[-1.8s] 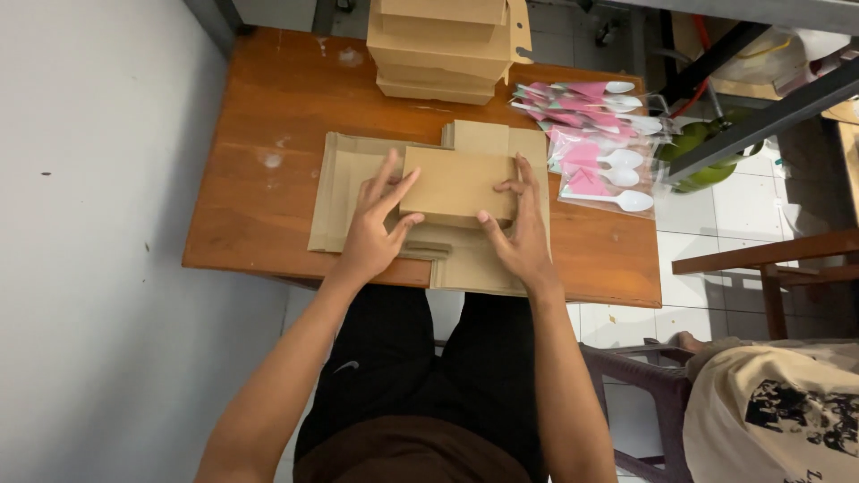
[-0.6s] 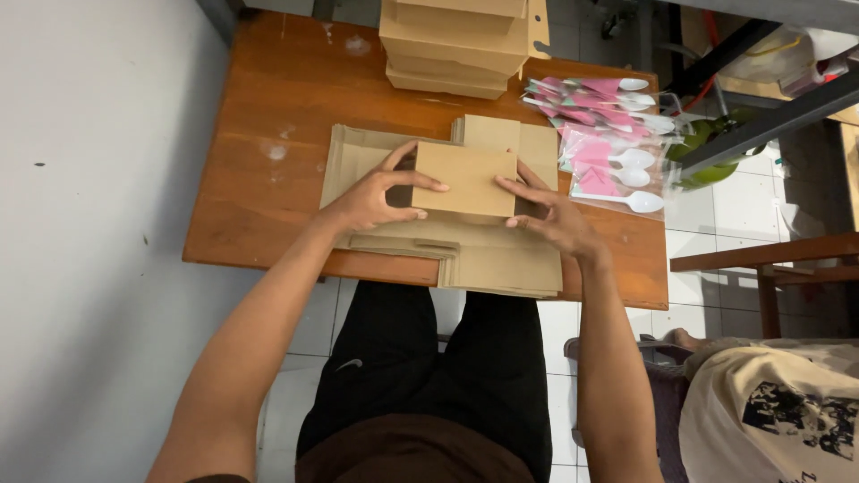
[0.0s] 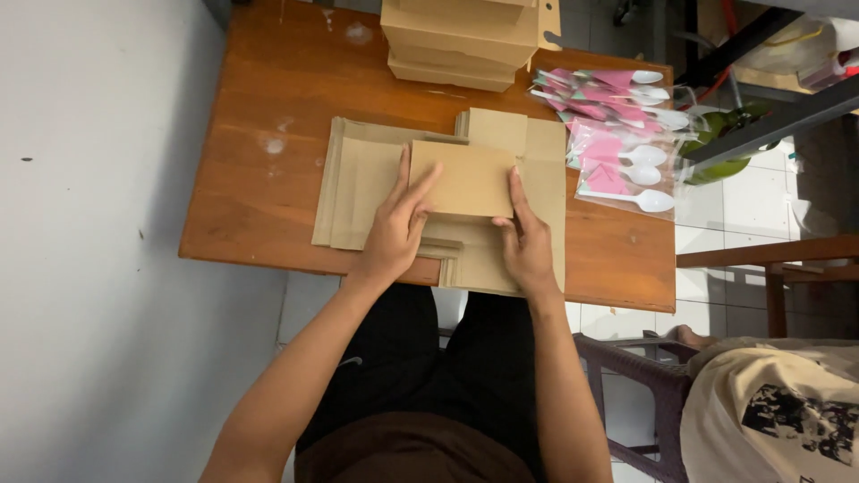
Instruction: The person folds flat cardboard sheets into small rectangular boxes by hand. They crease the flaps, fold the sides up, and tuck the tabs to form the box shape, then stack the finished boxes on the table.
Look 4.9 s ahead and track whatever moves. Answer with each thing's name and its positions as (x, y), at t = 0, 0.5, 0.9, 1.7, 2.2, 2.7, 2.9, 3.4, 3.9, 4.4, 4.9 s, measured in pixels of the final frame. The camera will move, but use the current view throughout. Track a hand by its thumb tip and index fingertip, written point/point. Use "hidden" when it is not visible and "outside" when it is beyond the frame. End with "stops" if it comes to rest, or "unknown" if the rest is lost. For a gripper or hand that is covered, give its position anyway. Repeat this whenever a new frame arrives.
small closed cardboard box: (462, 180) (464, 179) (465, 180) (466, 184) (402, 157) (262, 21) stops
flat die-cut cardboard sheet: (450, 224) (450, 224) (450, 224) (450, 224) (450, 224) (450, 224) (450, 224) (450, 224) (450, 224) (439, 194) (438, 200)
left hand: (429, 205)/(439, 163) (447, 215)/(466, 197) (439, 210)/(462, 195) (439, 231)/(423, 123) (364, 216)/(353, 108) (233, 63)/outside (237, 58)/outside (199, 62)/outside (396, 246)/(408, 231) (420, 205)/(420, 170) (412, 195)/(421, 160)
right hand: (494, 216)/(514, 169) (492, 216)/(487, 192) (497, 215)/(488, 194) (556, 217)/(572, 181) (569, 218)/(583, 188) (561, 215)/(565, 193) (558, 215)/(557, 197) (566, 211)/(561, 201) (542, 228)/(564, 212) (524, 231)/(557, 218) (546, 200)/(556, 221)

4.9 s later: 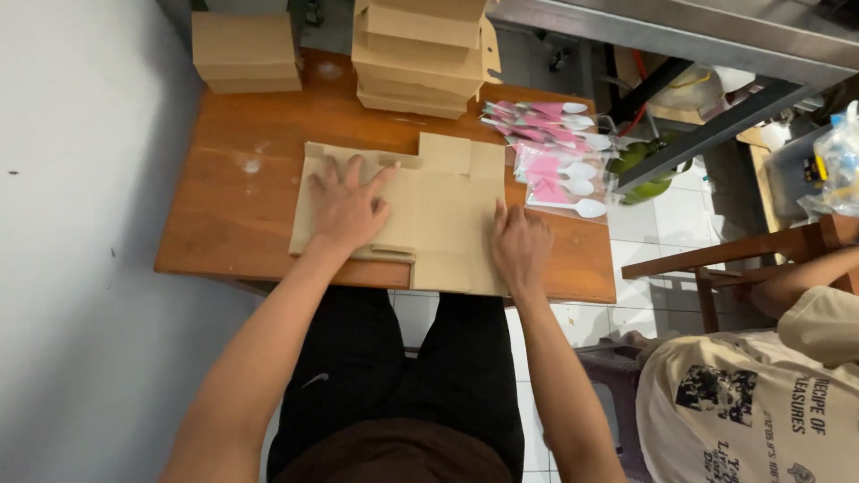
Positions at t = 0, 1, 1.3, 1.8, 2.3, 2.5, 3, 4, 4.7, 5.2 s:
left hand: (383, 202)/(389, 172) (411, 214)/(395, 166) (410, 212)/(395, 164) (409, 206)/(395, 160) stops
right hand: (499, 203)/(509, 222) (509, 147)/(502, 141) (492, 165)/(495, 136) (487, 166)/(506, 132) (508, 176)/(505, 175) (508, 144)/(507, 144) (470, 196)/(479, 185) (444, 200)/(465, 171) (455, 210)/(457, 195) (439, 152)/(439, 120)

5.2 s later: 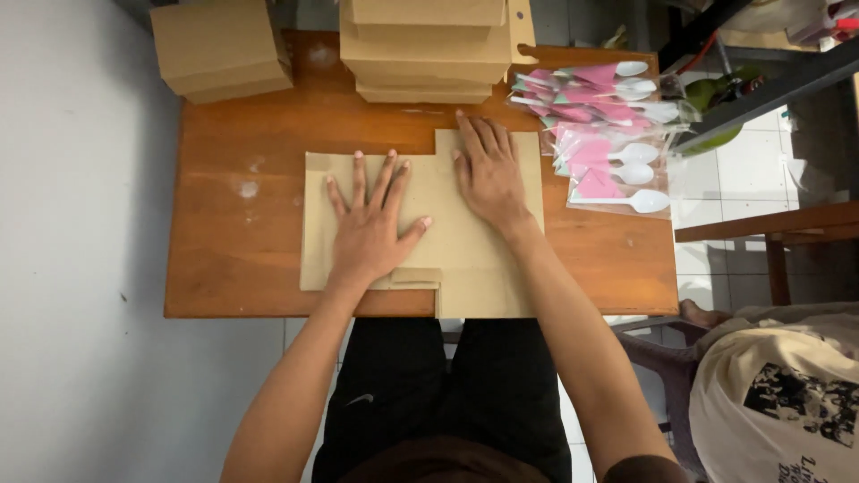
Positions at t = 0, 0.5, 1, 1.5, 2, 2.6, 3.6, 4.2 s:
left hand: (427, 222)/(409, 165) (427, 224)/(408, 168) (428, 216)/(410, 170) (426, 213)/(409, 163) (426, 212)/(411, 165) (424, 203)/(408, 154) (423, 223)/(423, 183) (396, 205)/(399, 165)
right hand: (460, 153)/(458, 114) (454, 171)/(455, 166) (442, 196)/(440, 184) (491, 230)/(489, 198) (460, 227)/(447, 196) (459, 199)/(452, 167) stops

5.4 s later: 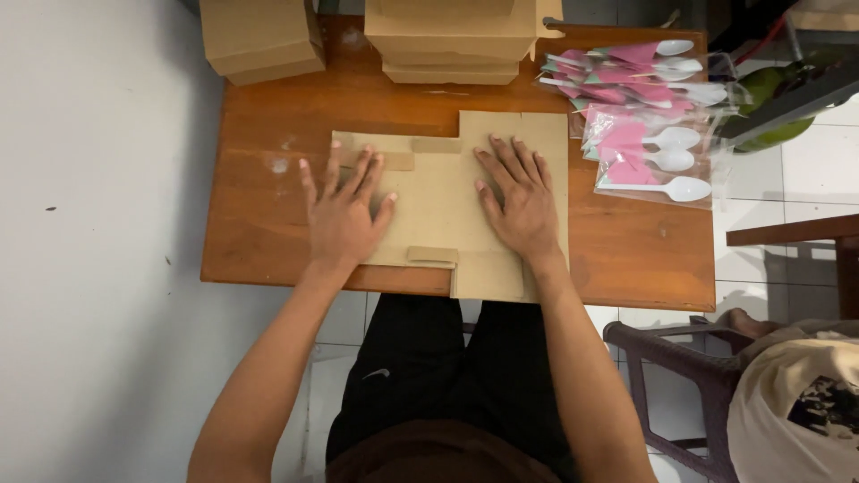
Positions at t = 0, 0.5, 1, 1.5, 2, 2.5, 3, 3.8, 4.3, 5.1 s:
left hand: (392, 196)/(381, 155) (356, 192)/(351, 163) (337, 178)/(339, 141) (350, 193)/(351, 166) (345, 193)/(331, 153) (345, 192)/(326, 179) (340, 195)/(335, 189) (337, 203)/(335, 199) (380, 211)/(357, 192) (398, 184)/(391, 141)

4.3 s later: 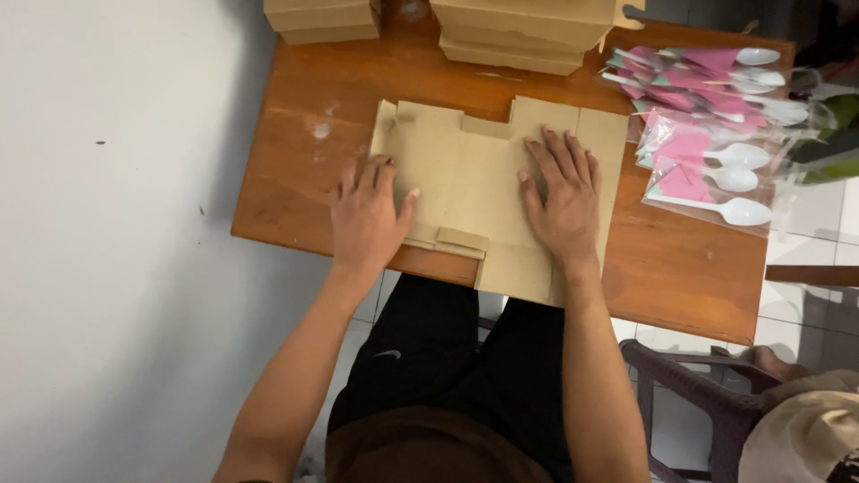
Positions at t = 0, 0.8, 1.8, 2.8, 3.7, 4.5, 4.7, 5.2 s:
left hand: (416, 192)/(395, 169) (437, 167)/(436, 122) (388, 287)/(400, 270) (374, 225)/(374, 201) (360, 217)/(371, 212) (334, 182)/(355, 167) (384, 222)/(403, 210) (393, 250)/(406, 224)

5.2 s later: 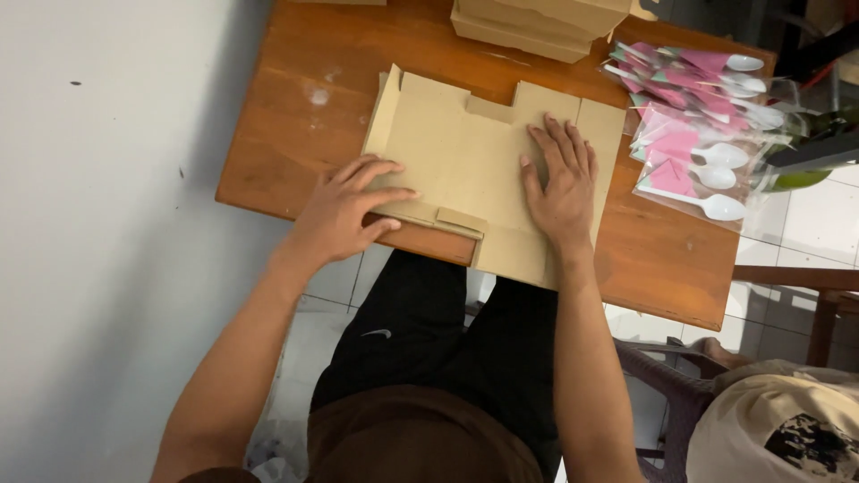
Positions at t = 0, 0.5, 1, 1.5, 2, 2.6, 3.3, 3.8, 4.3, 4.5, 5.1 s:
left hand: (397, 224)/(410, 198) (394, 220)/(410, 179) (396, 218)/(411, 203) (396, 198)/(416, 190) (406, 177)/(421, 161) (414, 181)/(429, 154) (417, 184)/(430, 152) (412, 177)/(422, 147) (428, 156)/(444, 136) (444, 188)/(454, 159) (445, 208)/(464, 174)
right hand: (526, 159)/(530, 131) (526, 156)/(529, 129) (526, 158)/(531, 129) (527, 159)/(529, 129) (504, 166)/(512, 155) (450, 216)/(453, 194) (446, 199)/(480, 171) (504, 215)/(512, 201) (507, 274)/(503, 233) (505, 277)/(500, 242) (514, 274)/(505, 240)

